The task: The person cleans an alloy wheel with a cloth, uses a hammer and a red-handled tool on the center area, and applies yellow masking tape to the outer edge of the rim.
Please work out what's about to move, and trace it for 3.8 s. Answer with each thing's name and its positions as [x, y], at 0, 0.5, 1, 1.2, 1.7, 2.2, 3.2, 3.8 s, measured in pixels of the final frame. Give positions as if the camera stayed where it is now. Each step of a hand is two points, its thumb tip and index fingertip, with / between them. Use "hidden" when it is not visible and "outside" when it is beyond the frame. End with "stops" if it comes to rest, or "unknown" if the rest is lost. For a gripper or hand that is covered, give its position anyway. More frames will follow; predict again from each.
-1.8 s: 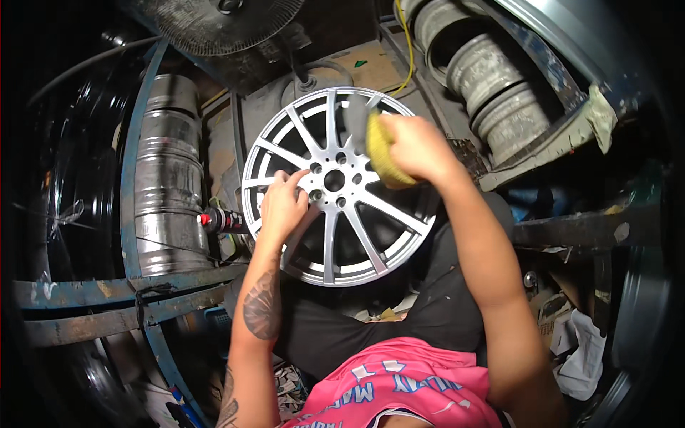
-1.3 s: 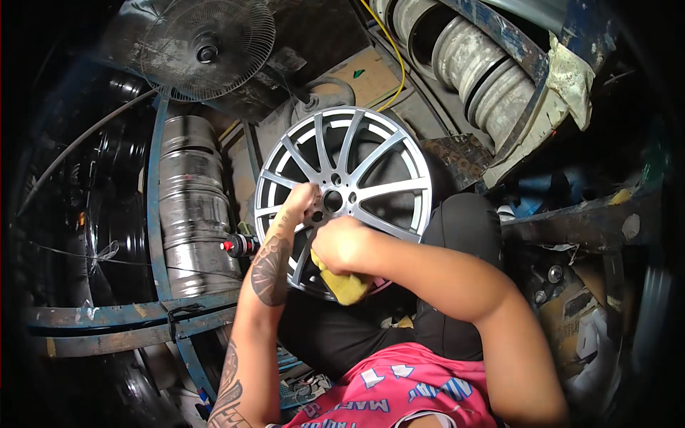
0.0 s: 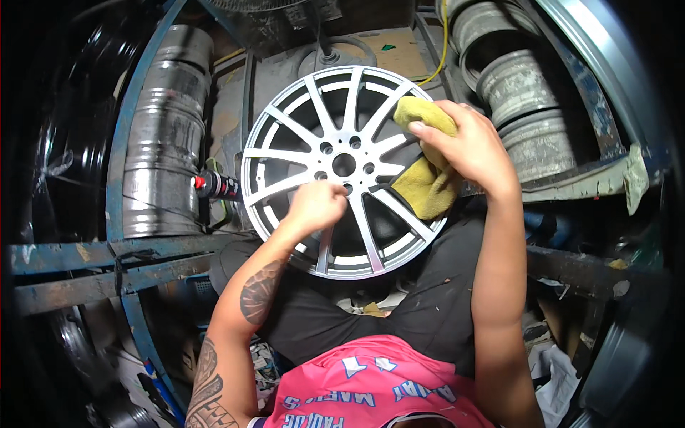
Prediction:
yellow microfiber cloth: [428, 160] [416, 148] [419, 154] [430, 146] [401, 144] [391, 157] [366, 183] [366, 183]
left hand: [339, 199]/[344, 191] [370, 180]/[379, 187] [389, 163]/[395, 170] [368, 150]/[377, 150] [427, 238]/[434, 237] [411, 255]/[412, 251] [367, 228]/[364, 225] [380, 235]/[375, 228]
right hand: [423, 132]/[431, 110] [426, 119]/[427, 97] [432, 133]/[431, 113] [439, 120]/[440, 104] [391, 157]/[380, 153] [387, 138]/[369, 135] [224, 404]/[162, 189] unknown

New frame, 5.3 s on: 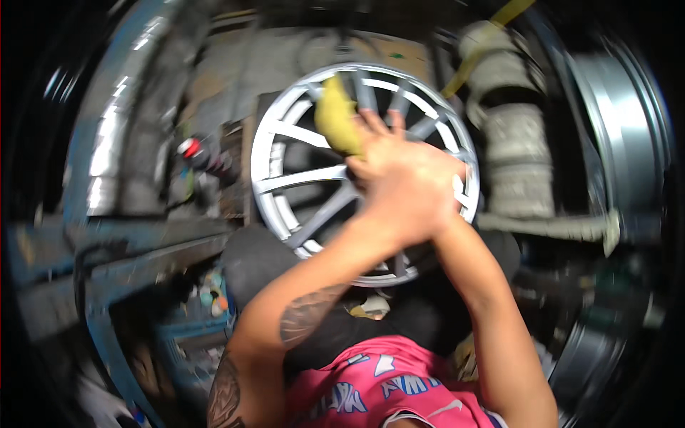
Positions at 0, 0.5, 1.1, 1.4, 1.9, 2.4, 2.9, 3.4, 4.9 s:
yellow microfiber cloth: [339, 120] [411, 368] [412, 358] stops
yellow air hose with metal coupler: hidden [481, 381] [481, 381] [471, 404] [486, 368] [492, 342] [452, 375] [448, 374] [433, 348]
red and black air sander: hidden hidden hidden hidden [505, 356] [514, 333] [500, 340] hidden [498, 372]
left hand: [443, 195]/[455, 176] [401, 371]/[403, 356] [435, 333]/[432, 332] [449, 341]/[448, 340] [464, 368]/[464, 354] [476, 335]/[471, 333] [471, 333]/[466, 348] [473, 331]/[474, 339] [474, 408]/[464, 402]
right hand: [354, 159]/[353, 122] [446, 361]/[438, 346] [494, 361]/[498, 365] [511, 371]/[514, 365] [506, 358]/[506, 347] [508, 327]/[507, 318] [503, 336]/[503, 325] [510, 373]/[512, 372] [404, 313]/[404, 303]

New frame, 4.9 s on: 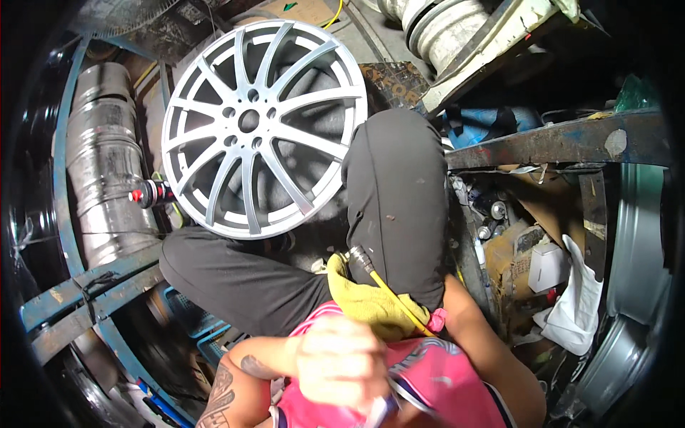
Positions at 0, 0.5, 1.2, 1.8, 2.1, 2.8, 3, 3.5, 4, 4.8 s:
yellow air hose with metal coupler: [387, 291] [387, 291] [397, 288] [369, 301] [377, 301] [410, 268] [384, 266] [370, 281] [411, 289] [414, 253]
red air blow gun: hidden hidden [456, 210] [472, 213] [459, 217] [429, 165] [326, 160] [272, 145] [330, 148] [325, 168]
left hand: [381, 395]/[376, 379] outside [380, 271]/[361, 288] [317, 257]/[346, 209] [375, 269]/[381, 243] [407, 263]/[413, 256] [367, 241]/[380, 222] [362, 245]/[349, 197] [372, 255]/[382, 245] [224, 157]/[224, 155]
right hand: [393, 247]/[394, 236] [458, 220]/[459, 211] [462, 211]/[516, 139] [551, 217]/[528, 101] [534, 218]/[505, 97] [406, 164]/[430, 107] [315, 174]/[322, 131] [263, 160]/[267, 125] [315, 175]/[323, 137] [319, 184]/[307, 156]

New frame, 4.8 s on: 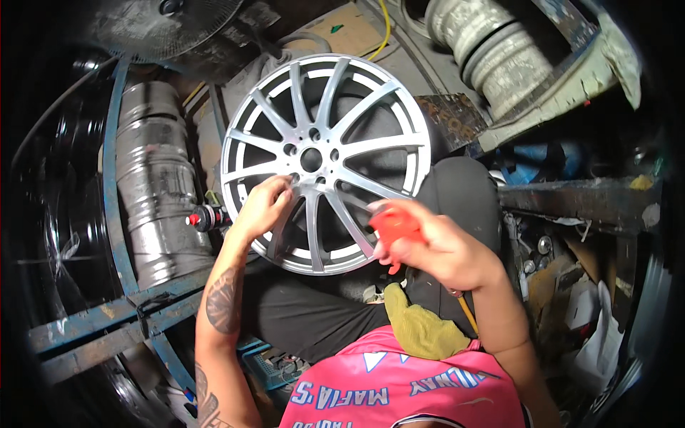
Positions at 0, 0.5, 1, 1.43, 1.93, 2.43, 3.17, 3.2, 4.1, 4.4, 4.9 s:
yellow air hose with metal coupler: [467, 310] [591, 298] [561, 257] [609, 220] [566, 276] [574, 265] [569, 273] [569, 274] [556, 313] [571, 296] [564, 288]
red air blow gun: [396, 229] hidden hidden hidden [539, 327] [516, 334] [495, 328] [501, 328] [465, 236] [445, 256] [485, 271]
left hand: [288, 192]/[287, 189] [325, 177]/[320, 173] [325, 182]/[323, 173] [315, 184]/[316, 170] [293, 223]/[296, 203] [298, 226]/[301, 204] [304, 219]/[306, 198] [305, 219]/[307, 197] [351, 178]/[356, 162] [363, 184]/[367, 153] [362, 198]/[368, 179]
right hand: [392, 247]/[378, 212] [561, 245]/[553, 197] [541, 260]/[541, 230] [579, 278]/[576, 251] [528, 332]/[530, 331] [508, 328]/[510, 336] [494, 335]/[512, 327] [492, 334]/[509, 326] [448, 248]/[461, 203] [438, 273]/[438, 234] [471, 283]/[472, 255]

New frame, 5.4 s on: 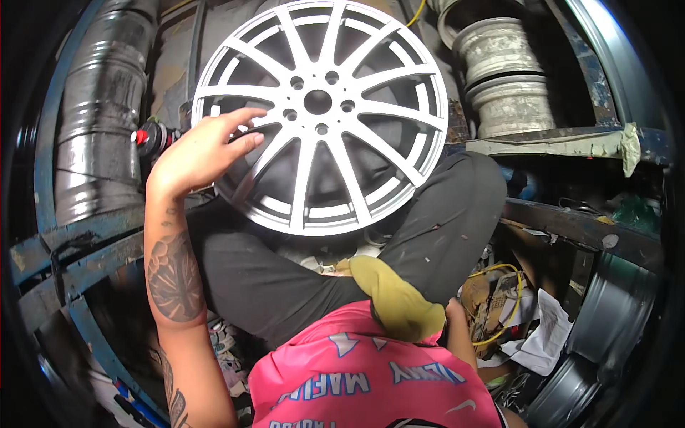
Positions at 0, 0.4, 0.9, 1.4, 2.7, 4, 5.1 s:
left hand: [259, 139]/[260, 115] [219, 136]/[221, 117] [214, 143]/[218, 121] [289, 231]/[309, 213] [319, 186]/[306, 181] [286, 140]/[255, 140] [216, 176]/[231, 159]
right hand: [435, 294]/[433, 293] [418, 293]/[418, 291] [427, 272]/[426, 269] [526, 190]/[526, 168] [344, 115]/[344, 102] [389, 130]/[384, 128] [361, 92]/[354, 82]

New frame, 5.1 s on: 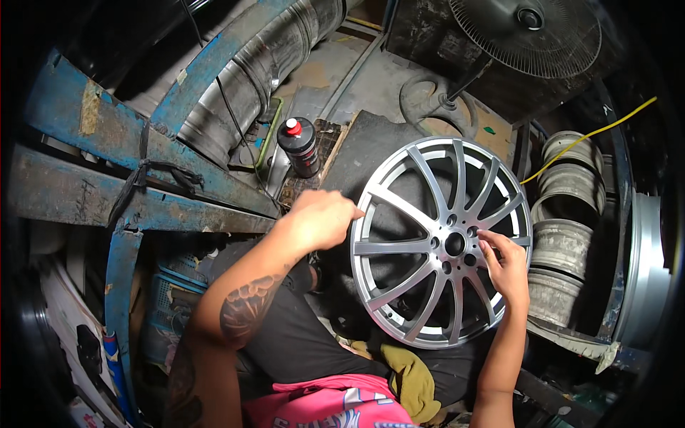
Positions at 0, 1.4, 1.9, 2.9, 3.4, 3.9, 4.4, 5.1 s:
roll of yellow masking tape: hidden hidden hidden hidden hidden hidden [501, 298] [480, 283]
left hand: [341, 222]/[358, 216] [406, 333]/[407, 330] [351, 329]/[354, 313] [211, 273]/[215, 268] [249, 252]/[248, 248] [242, 262]/[240, 258] [481, 305]/[478, 300] [478, 305]/[477, 298]
right hand: [483, 244]/[482, 233] [398, 379]/[402, 377] [410, 384]/[412, 369] [462, 317]/[465, 314] [465, 327]/[468, 330] [457, 325]/[461, 327] [509, 316]/[548, 288] [496, 270]/[492, 255]

